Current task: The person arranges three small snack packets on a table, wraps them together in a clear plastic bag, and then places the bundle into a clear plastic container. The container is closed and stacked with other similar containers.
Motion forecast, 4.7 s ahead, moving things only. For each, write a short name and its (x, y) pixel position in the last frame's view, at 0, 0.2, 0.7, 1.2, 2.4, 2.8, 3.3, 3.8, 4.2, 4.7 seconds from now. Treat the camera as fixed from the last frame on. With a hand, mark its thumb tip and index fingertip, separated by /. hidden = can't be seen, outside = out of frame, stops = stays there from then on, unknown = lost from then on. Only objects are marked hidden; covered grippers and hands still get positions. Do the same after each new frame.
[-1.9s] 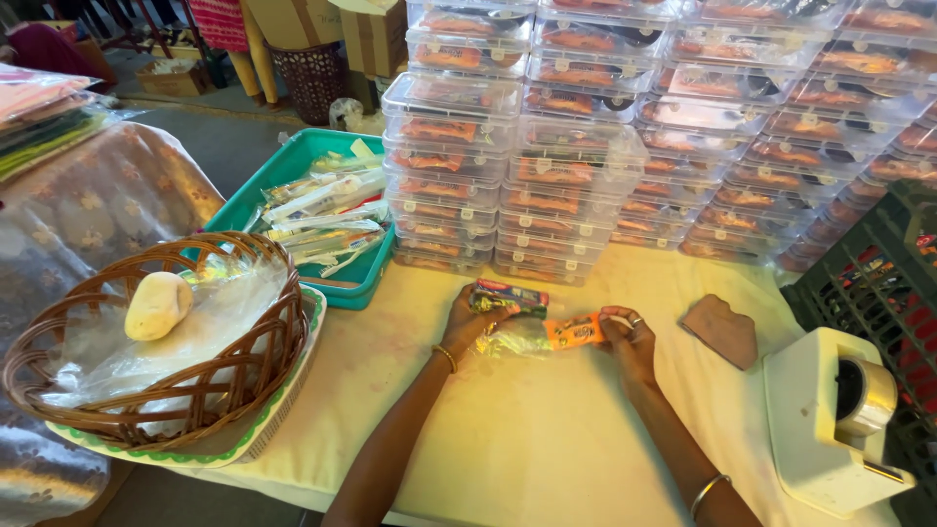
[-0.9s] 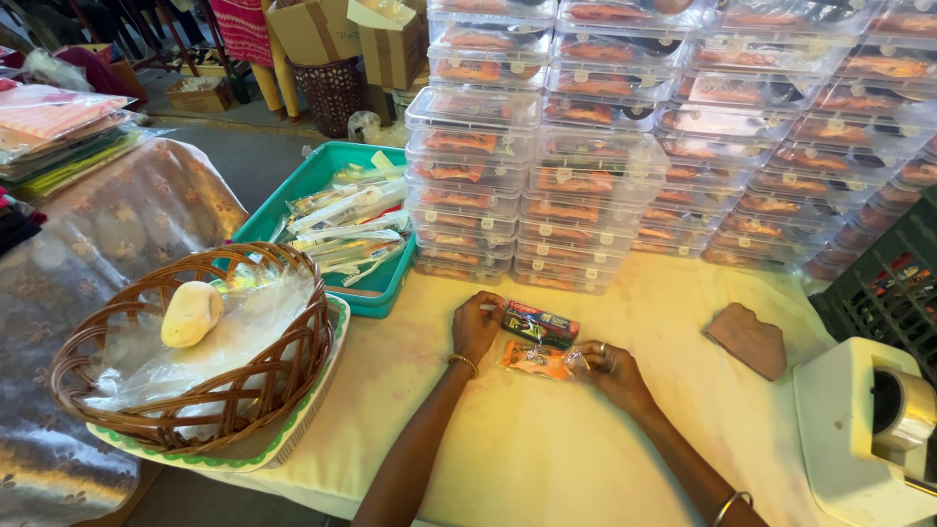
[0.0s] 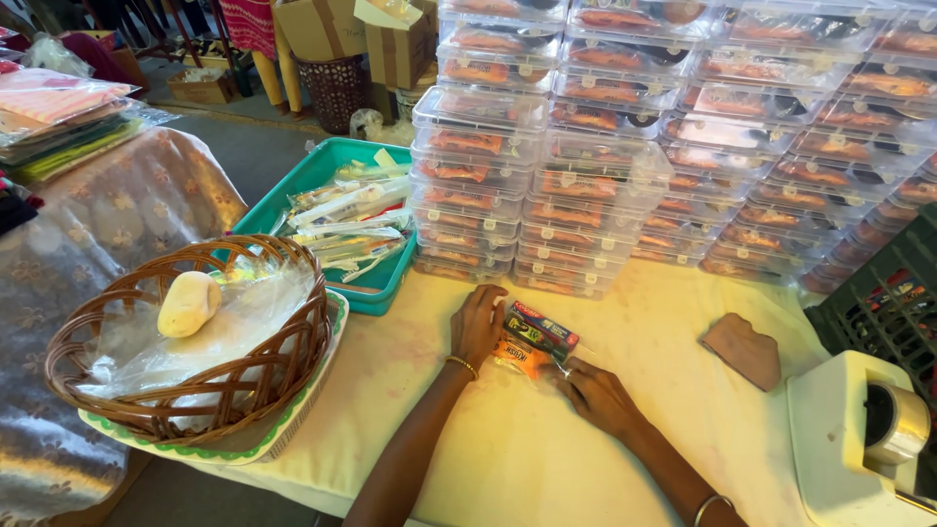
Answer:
clear plastic bag with three small packets: (533, 341) (539, 347) (529, 335) (562, 334) (577, 345) (555, 359) (557, 358) (567, 350) stops
left hand: (499, 302)/(501, 293) (530, 320)/(528, 306) (554, 399)/(552, 387) (544, 333)/(548, 325) (545, 320)/(546, 316) (528, 313)/(528, 309) (533, 315)/(533, 311) stops
right hand: (556, 382)/(548, 368) (571, 382)/(572, 380) (614, 349)/(613, 328) (583, 368)/(590, 307) (631, 330)/(629, 326) (617, 334)/(605, 326) (599, 347)/(592, 333) (611, 334)/(605, 310) (621, 334)/(622, 319) (624, 341)/(628, 340)

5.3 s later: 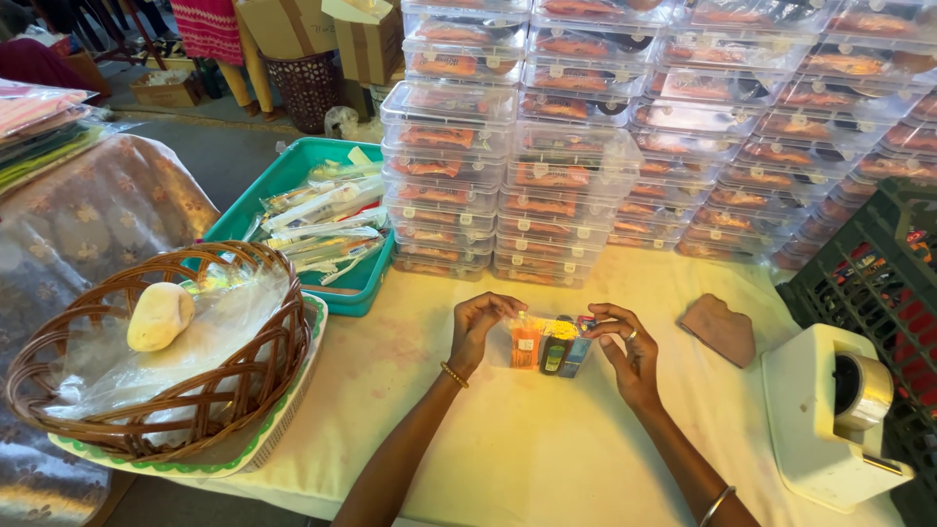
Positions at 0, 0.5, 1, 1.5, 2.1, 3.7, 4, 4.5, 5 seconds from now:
clear plastic bag with three small packets: (550, 346) (554, 343) (562, 313) (562, 322) (573, 326) stops
clear plastic container with red dot: hidden hidden hidden hidden hidden hidden (684, 287) (524, 299) (548, 298)
left hand: (505, 310)/(510, 314) (524, 315)/(512, 298) (521, 319)/(523, 310) (519, 360)/(531, 355) (511, 355)/(515, 349) (506, 349)/(510, 338) (519, 333)/(515, 308) (512, 323)/(491, 281) (532, 339)/(520, 295)
right hand: (599, 337)/(590, 335) (596, 332)/(622, 314) (600, 340)/(598, 324) (607, 354)/(596, 353) outside/(814, 525) unknown

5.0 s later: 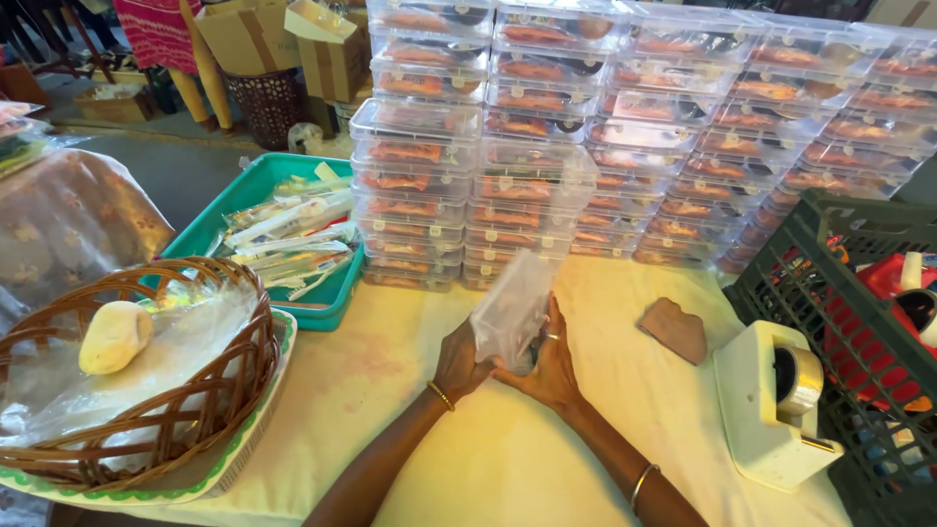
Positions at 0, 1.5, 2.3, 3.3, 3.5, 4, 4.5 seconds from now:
clear plastic bag with three small packets: (539, 336) (539, 336) (539, 336) (539, 336) (539, 336) (552, 336) (611, 306)
clear plastic container with red dot: (514, 309) (574, 299) (540, 309) (471, 330) (467, 343) (466, 342) (500, 355)
left hand: (499, 350)/(487, 307) (481, 366)/(522, 338) (466, 314)/(479, 297) (410, 294)/(434, 296) (411, 296)/(429, 297) (413, 296)/(432, 298) (449, 308)/(461, 317)
right hand: (494, 374)/(554, 292) (608, 357)/(543, 296) (543, 371)/(535, 302) (591, 372)/(598, 366) (616, 349)/(632, 351) (570, 351)/(588, 363) (652, 305)/(647, 307)

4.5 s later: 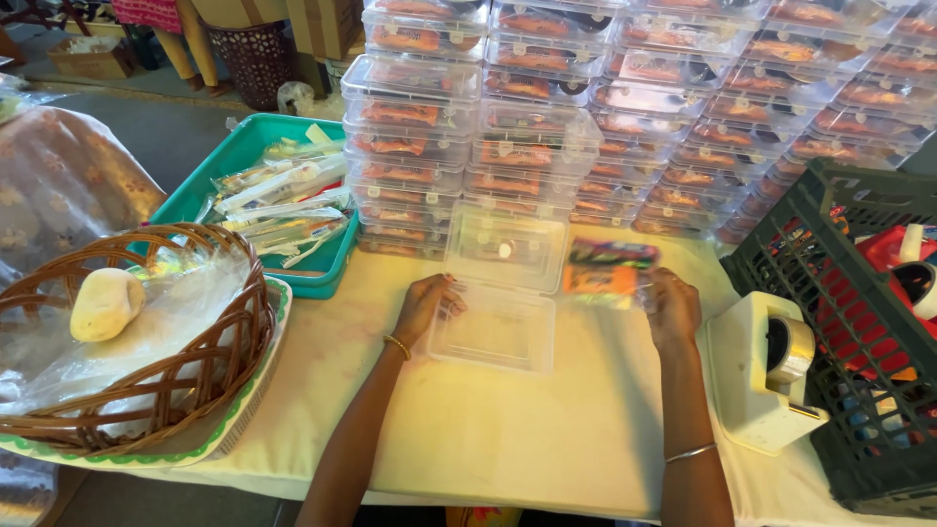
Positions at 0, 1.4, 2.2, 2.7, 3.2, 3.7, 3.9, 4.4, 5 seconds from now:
clear plastic bag with three small packets: (609, 274) (499, 332) (501, 332) (498, 332) (498, 332) (498, 332) (498, 332) (506, 329) (502, 280)
clear plastic container with red dot: (495, 324) (507, 333) (507, 333) (507, 333) (507, 333) (510, 333) (510, 332) (514, 331) (516, 280)
left hand: (443, 276)/(455, 286) (481, 339)/(488, 307) (475, 357)/(488, 311) (450, 272)/(443, 256) (429, 261)/(451, 274) (480, 326)/(473, 280) (480, 323)/(470, 287) (486, 329)/(487, 294) (433, 263)/(464, 261)
right hand: (651, 273)/(645, 275) (535, 316)/(550, 306) (541, 364)/(529, 316) (580, 273)/(597, 253) (612, 265)/(580, 267) (528, 348)/(536, 321) (526, 349)/(540, 307) (530, 356)/(567, 276) (535, 311)/(523, 298)

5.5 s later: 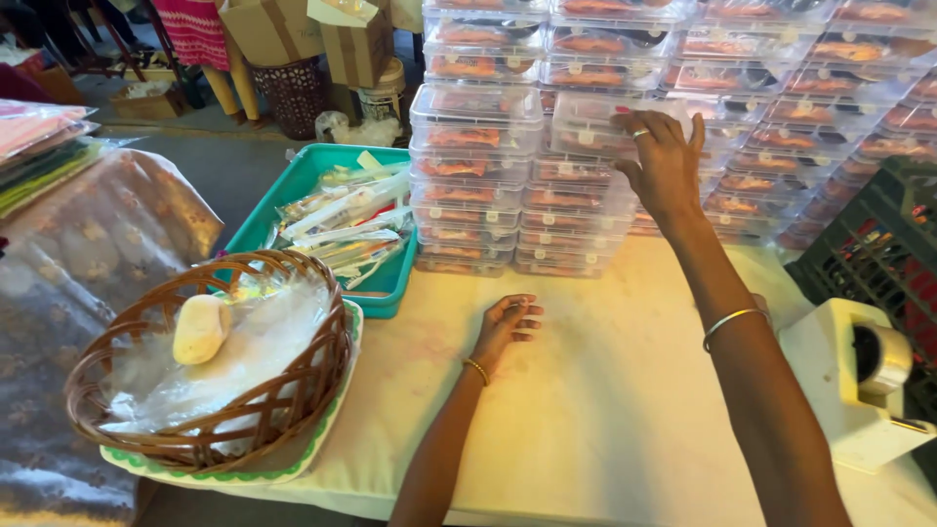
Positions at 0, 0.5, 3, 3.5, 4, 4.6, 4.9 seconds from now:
clear plastic bag with three small packets: (603, 123) (592, 118) (561, 120) stops
clear plastic container with red dot: (615, 127) (601, 124) (568, 126) stops
orange packet: hidden hidden hidden hidden hidden outside (767, 310)
blue and red toothpaste box: hidden hidden hidden hidden hidden outside (800, 252)
right hand: (619, 166)/(623, 126) (609, 158)/(606, 122) outside outside outside outside (793, 312)/(805, 277)

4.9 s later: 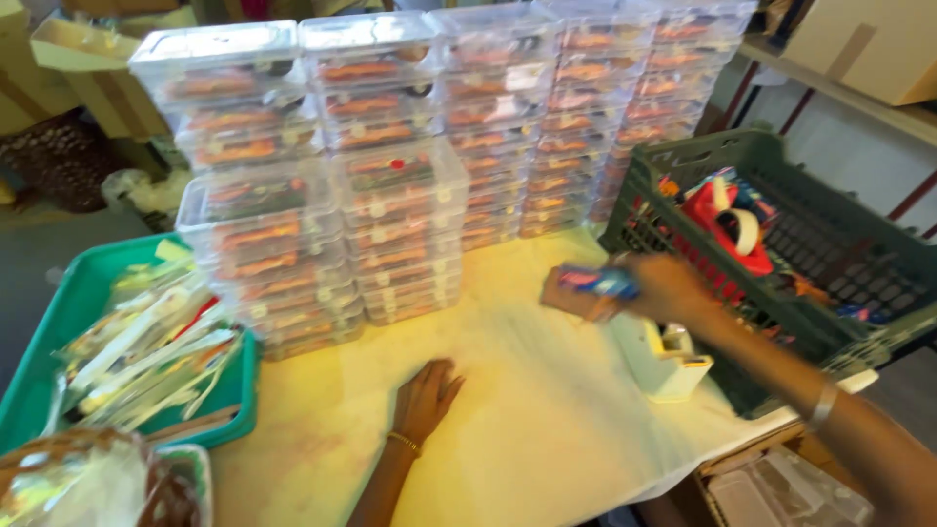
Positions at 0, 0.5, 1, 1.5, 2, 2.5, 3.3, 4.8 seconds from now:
orange packet: (597, 305) (469, 412) (424, 351) (398, 323) (379, 339) (385, 338) (402, 362) (384, 338)
blue and red toothpaste box: (597, 281) (496, 337) (473, 336) stops
left hand: (462, 380)/(450, 368) (489, 450)/(488, 389) (412, 351)/(423, 342) (364, 332)/(378, 323) (365, 324)/(375, 314) (368, 331)/(374, 324) (396, 338)/(404, 329) (339, 345)/(379, 326)
right hand: (615, 302)/(615, 271) (516, 325)/(522, 301) (557, 272)/(562, 275) (393, 350)/(381, 329) (384, 348)/(378, 319) (387, 358)/(384, 323) (401, 346)/(393, 321) (381, 384)/(359, 351)

